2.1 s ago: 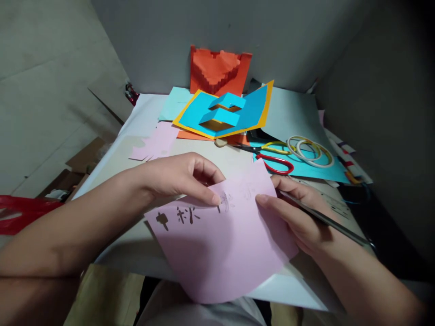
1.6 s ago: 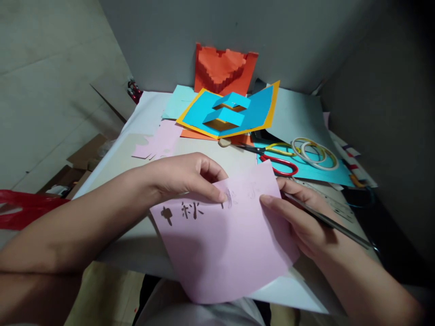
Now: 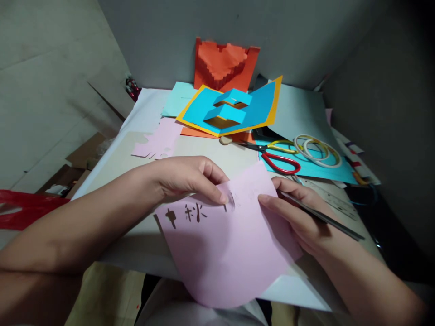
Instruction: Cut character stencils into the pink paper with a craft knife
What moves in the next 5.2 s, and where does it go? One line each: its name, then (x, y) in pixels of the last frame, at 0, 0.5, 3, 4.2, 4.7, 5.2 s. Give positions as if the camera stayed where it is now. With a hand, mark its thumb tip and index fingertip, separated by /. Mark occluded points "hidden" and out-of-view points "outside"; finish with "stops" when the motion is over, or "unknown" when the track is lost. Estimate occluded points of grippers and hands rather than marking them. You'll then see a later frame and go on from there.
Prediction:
pink paper sheet with cut-out characters: (229, 235) (217, 244) (232, 241) stops
metal craft knife: (319, 216) (316, 232) (284, 215) (277, 210) stops
left hand: (229, 208)/(240, 202) (221, 210)/(226, 206) (230, 236)/(238, 220) (232, 237)/(236, 214) unknown
right hand: (261, 197)/(259, 194) (257, 219)/(256, 224) (243, 207)/(242, 207) (241, 205)/(238, 206) stops

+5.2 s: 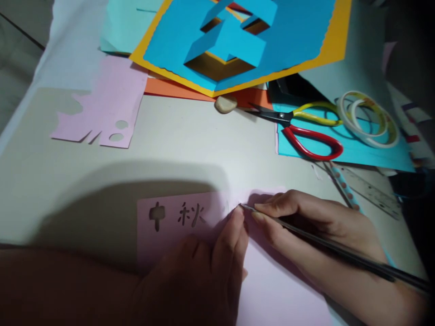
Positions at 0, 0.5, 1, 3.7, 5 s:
metal craft knife: (332, 247) (329, 242) (328, 256) (318, 262) (320, 259)

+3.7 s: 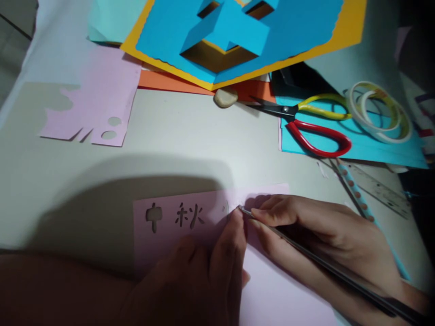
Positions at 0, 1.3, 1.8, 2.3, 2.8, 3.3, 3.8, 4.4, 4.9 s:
pink paper sheet with cut-out characters: (234, 269) hidden (226, 272) (223, 274) (225, 274) (224, 270) stops
metal craft knife: (326, 269) (328, 266) (348, 269) (356, 283) (352, 291) (348, 290) (345, 287) (343, 277) (342, 282)
right hand: (250, 224)/(251, 230) (258, 220)/(257, 226) (254, 215)/(252, 228) (255, 216)/(262, 234) (255, 219)/(264, 242) (258, 220)/(264, 245) (254, 219)/(262, 244) (249, 216)/(257, 232) (256, 220)/(262, 241)

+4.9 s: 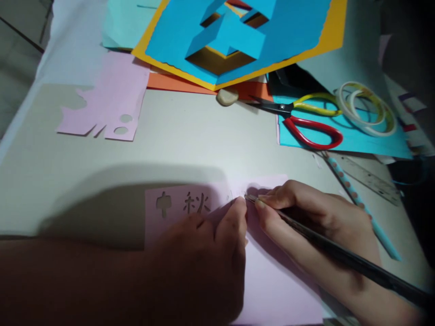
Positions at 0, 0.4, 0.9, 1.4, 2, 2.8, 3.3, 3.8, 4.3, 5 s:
metal craft knife: (336, 250) (333, 228) (331, 227) (328, 228) (327, 228) (331, 230) (330, 230) (335, 222) (335, 213) (333, 211)
left hand: (231, 243)/(242, 215) (232, 246)/(243, 215) (234, 249)/(246, 218) (232, 247)/(246, 212) (230, 247)/(246, 213) (230, 246)/(245, 214) (222, 250)/(244, 218) (230, 251)/(243, 221) (234, 248)/(244, 219) (232, 246)/(244, 220)
right hand: (259, 205)/(264, 224) (260, 204)/(259, 203) (254, 200)/(254, 197) (251, 211)/(254, 208) (254, 205)/(256, 208) (256, 201)/(258, 208) (251, 206)/(257, 213) (260, 202)/(268, 211) (260, 193)/(264, 203) (251, 200)/(260, 201)

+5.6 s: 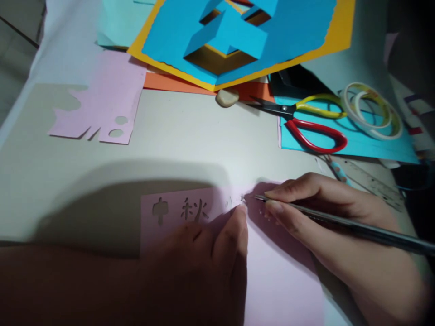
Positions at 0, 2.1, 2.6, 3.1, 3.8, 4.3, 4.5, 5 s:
metal craft knife: (341, 223) (330, 242) (334, 244) stops
left hand: (229, 262)/(245, 228) (234, 259)/(242, 228) (233, 259)/(243, 222) (236, 256)/(248, 220) (233, 255)/(242, 221) stops
right hand: (268, 205)/(276, 214) (258, 225)/(261, 228) (257, 215)/(259, 221) (256, 217)/(258, 225) (258, 222)/(258, 229) (256, 216)/(255, 222) (261, 223)/(260, 230) (262, 220)/(264, 233)

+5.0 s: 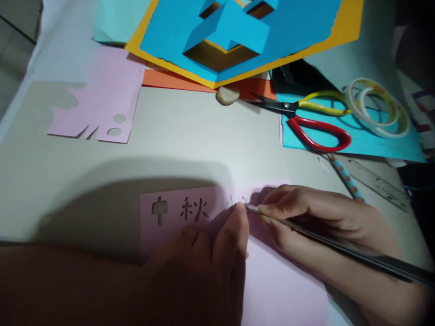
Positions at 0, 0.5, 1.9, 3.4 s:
metal craft knife: (336, 244) (338, 248) (337, 247) (301, 247)
right hand: (262, 220)/(264, 233) (254, 219)/(260, 234) (262, 220)/(259, 225) (257, 214)/(244, 200)

